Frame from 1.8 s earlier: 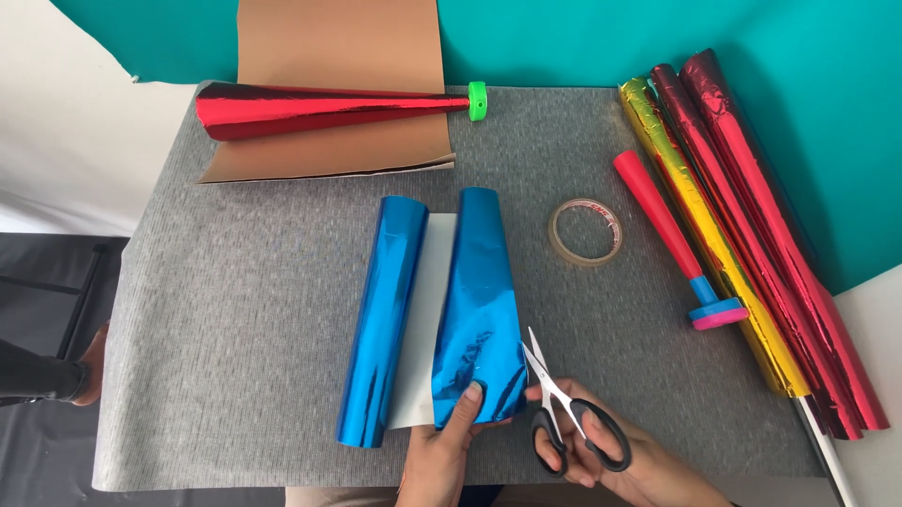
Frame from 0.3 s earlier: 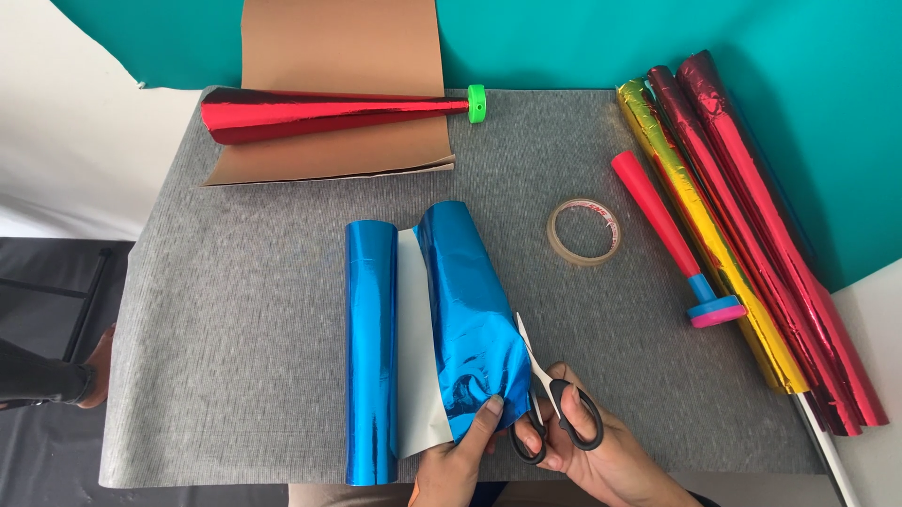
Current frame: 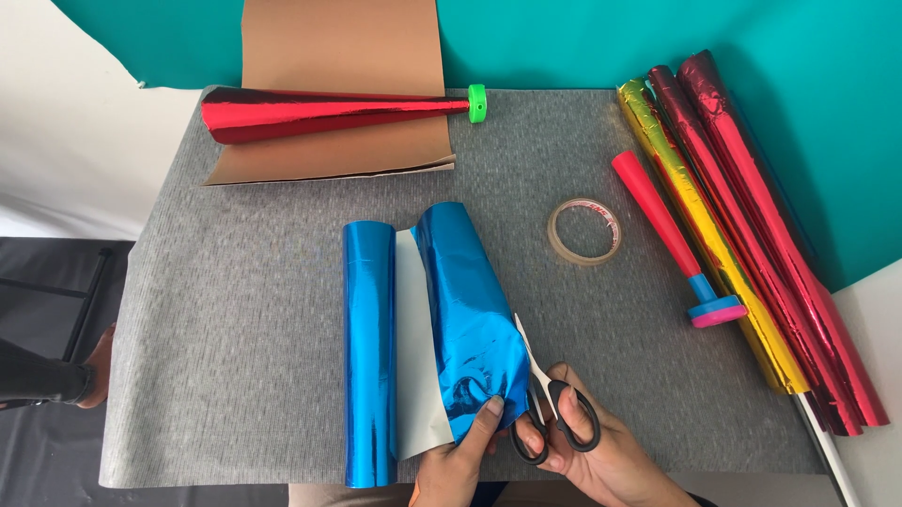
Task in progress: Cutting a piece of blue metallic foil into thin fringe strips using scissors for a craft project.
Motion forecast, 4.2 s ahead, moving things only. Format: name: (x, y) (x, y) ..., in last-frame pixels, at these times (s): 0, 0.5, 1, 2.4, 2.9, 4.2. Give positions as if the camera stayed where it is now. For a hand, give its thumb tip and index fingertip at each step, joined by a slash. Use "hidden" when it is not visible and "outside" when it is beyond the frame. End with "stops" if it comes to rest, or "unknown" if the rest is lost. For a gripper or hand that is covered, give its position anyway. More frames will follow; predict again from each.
black-handled scissors: (545, 393) (545, 400) (538, 415) (533, 399) (533, 397) (534, 385)
curled blue foil sheet: (434, 342) (435, 338) (431, 305) (426, 325) stops
left hand: (489, 400)/(470, 386) (491, 410)/(508, 479) (526, 310)/(521, 256) (505, 348)/(482, 275) stops
right hand: (564, 385)/(547, 405) (556, 393)/(543, 415) (543, 399)/(536, 389) (536, 386)/(533, 407) (536, 387)/(534, 405) (535, 374)/(530, 389)

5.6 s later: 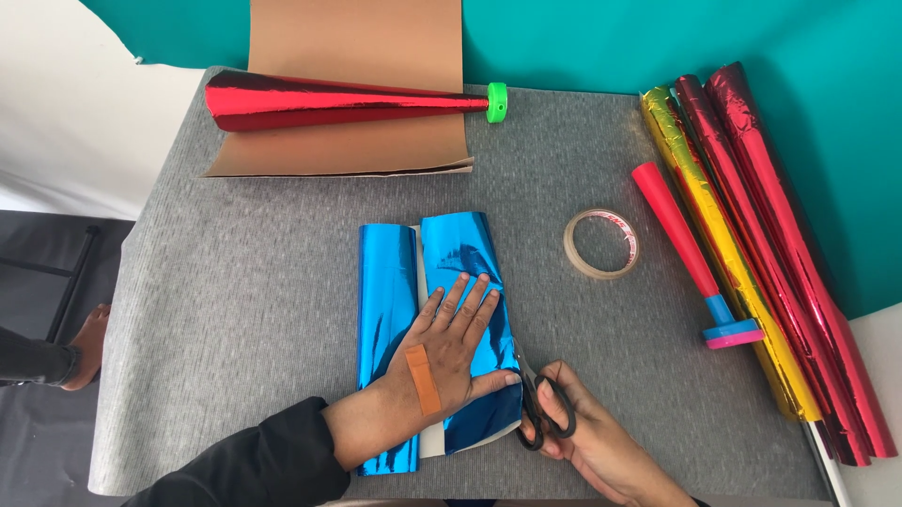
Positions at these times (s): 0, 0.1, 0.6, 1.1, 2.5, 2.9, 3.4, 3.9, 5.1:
black-handled scissors: (537, 393) (537, 393) (535, 388) (534, 383) (531, 371) (533, 371) (529, 376) (543, 405) (617, 471)
curled blue foil sheet: (434, 338) (434, 338) (434, 339) (435, 339) (432, 335) (434, 337) (443, 348) (435, 349) (487, 410)
left hand: (516, 380)/(497, 291) (518, 381)/(497, 290) (516, 379)/(497, 291) (514, 375)/(498, 293) (510, 369)/(497, 293) (512, 368)/(497, 292) (492, 224)/(477, 206) (472, 242)/(466, 225) (496, 310)/(499, 307)
right hand: (540, 381)/(541, 398) (538, 384)/(544, 401) (536, 380)/(541, 396) (537, 373)/(539, 392) (539, 360)/(539, 382) (540, 362)/(524, 360) (538, 367)/(511, 361) (550, 424)/(525, 383) outside/(630, 449)

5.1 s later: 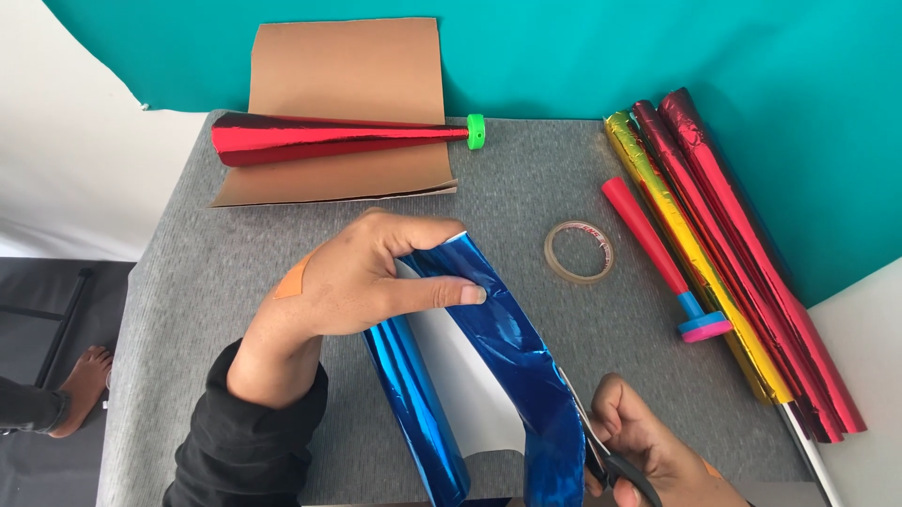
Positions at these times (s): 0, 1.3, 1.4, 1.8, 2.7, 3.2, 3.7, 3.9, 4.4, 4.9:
curled blue foil sheet: (476, 383) (476, 398) stops
left hand: (479, 297)/(482, 297) (498, 346)/(495, 314) (499, 343)/(499, 308) (500, 340)/(507, 310) (495, 339)/(501, 311) (503, 351)/(514, 321) (504, 348)/(512, 321) (507, 355)/(516, 328) (509, 363)/(515, 335) (512, 363)/(511, 336)
right hand: (625, 479)/(612, 431) (643, 475)/(609, 430) (644, 478)/(609, 429) (646, 473)/(603, 434) (626, 474)/(615, 431) (635, 474)/(609, 429) (617, 468)/(608, 426) (630, 473)/(603, 429) (628, 460)/(601, 424) (615, 460)/(605, 425)

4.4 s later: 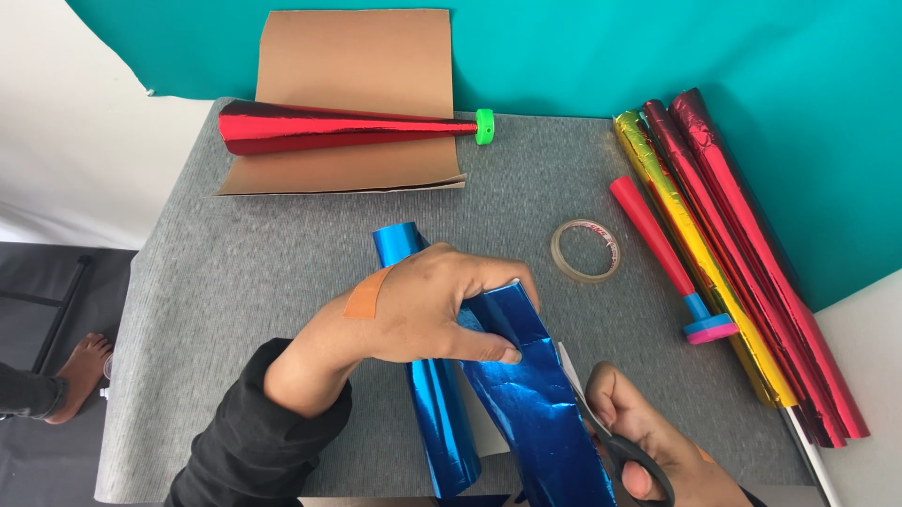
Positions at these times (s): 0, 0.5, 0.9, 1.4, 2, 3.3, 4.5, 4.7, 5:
black-handled scissors: (605, 435) (603, 432) (602, 429) (600, 426) (596, 419) (593, 415) (608, 356) (615, 314) (623, 330)
curled blue foil sheet: (486, 394) (482, 394) (483, 394) (482, 394) (471, 397) (454, 406) (457, 395) (421, 321) (454, 303)
small blue foil piece: hidden hidden hidden hidden hidden hidden (524, 388) (477, 286) (483, 271)
left hand: (521, 358)/(527, 331) (524, 358)/(523, 332) (526, 363)/(522, 337) (527, 369)/(520, 342) (522, 369)/(502, 340) (549, 361)/(513, 354) (515, 295)/(502, 270) (450, 199)/(428, 217) (440, 183)/(436, 185)
right hand: (639, 459)/(608, 422) (625, 459)/(612, 423) (626, 458)/(607, 424) (620, 447)/(611, 418) (621, 445)/(612, 419) (612, 445)/(608, 410) (618, 384)/(623, 357) (602, 341)/(626, 321) (618, 353)/(627, 327)

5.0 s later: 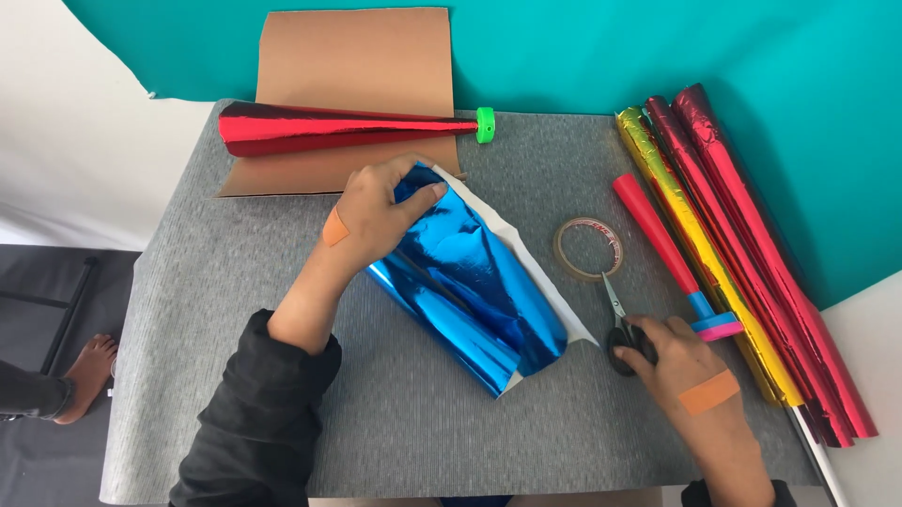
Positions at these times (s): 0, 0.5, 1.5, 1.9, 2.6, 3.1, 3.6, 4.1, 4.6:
curled blue foil sheet: (454, 303) (521, 290) (761, 160) stops
small blue foil piece: (482, 270) (489, 213) (515, 263) (521, 258) (505, 295) (495, 299) (506, 265) (511, 266) (515, 277)
left hand: (439, 182)/(434, 184) (419, 135)/(429, 129) (485, 208)/(497, 176) (509, 297)/(484, 247) (494, 294)/(503, 263) (479, 278)/(467, 259) (494, 299)/(489, 294) (495, 303)/(491, 303) (499, 314)/(501, 307)
right hand: (620, 352)/(628, 325) (614, 241)/(610, 241) (533, 296)/(535, 294) (531, 281)/(528, 255) (523, 304)/(528, 277) (519, 309)/(516, 315) (521, 297)/(519, 277) (522, 298)/(520, 288) (522, 297)/(524, 279)

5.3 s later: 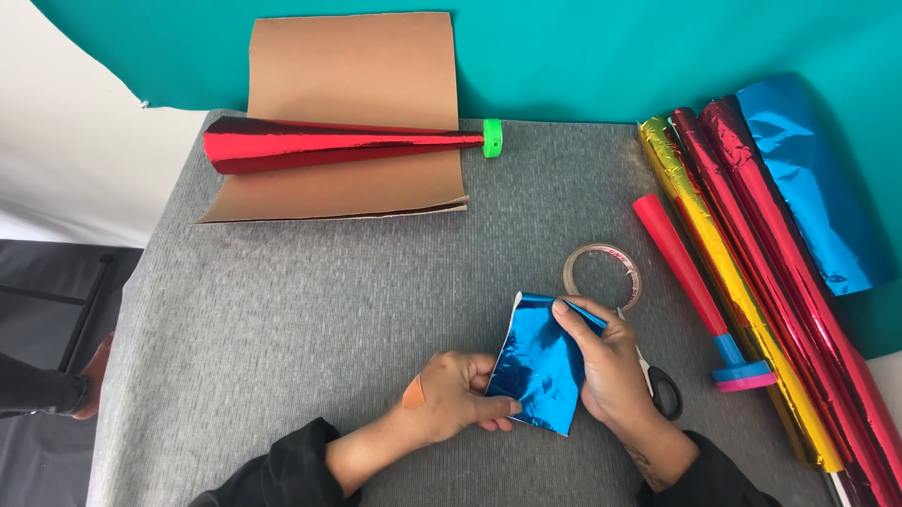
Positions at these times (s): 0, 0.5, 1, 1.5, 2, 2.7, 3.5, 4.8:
small blue foil piece: (543, 362) (534, 389) (511, 407) (496, 402) (480, 387) (507, 318) (504, 389) (474, 345)
left hand: (520, 410)/(516, 400) (508, 353)/(501, 335) (493, 334)/(488, 355) (491, 330)/(491, 347) (469, 312)/(476, 320) (485, 321)/(475, 342) (493, 333)/(492, 336) (620, 421)/(597, 408)
right hand: (559, 306)/(554, 305) (540, 331)/(535, 332) (520, 342)/(511, 338) (519, 345)/(514, 347) (523, 342)/(518, 321) (524, 336)/(519, 320) (527, 340)/(521, 336) (475, 280)/(473, 280)

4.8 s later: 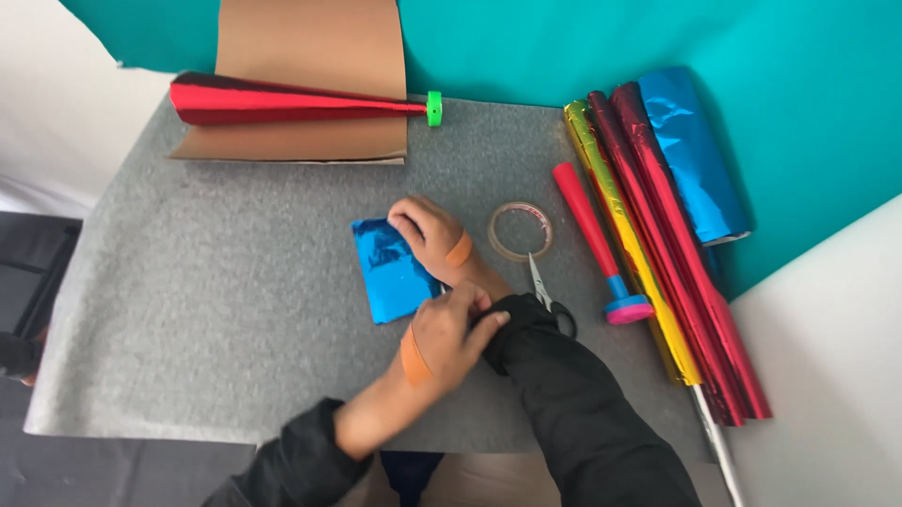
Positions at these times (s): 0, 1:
small blue foil piece: (393, 269) (423, 213)
left hand: (502, 319)/(485, 310) (428, 219)/(412, 192)
right hand: (394, 214)/(394, 216) (460, 200)/(455, 208)

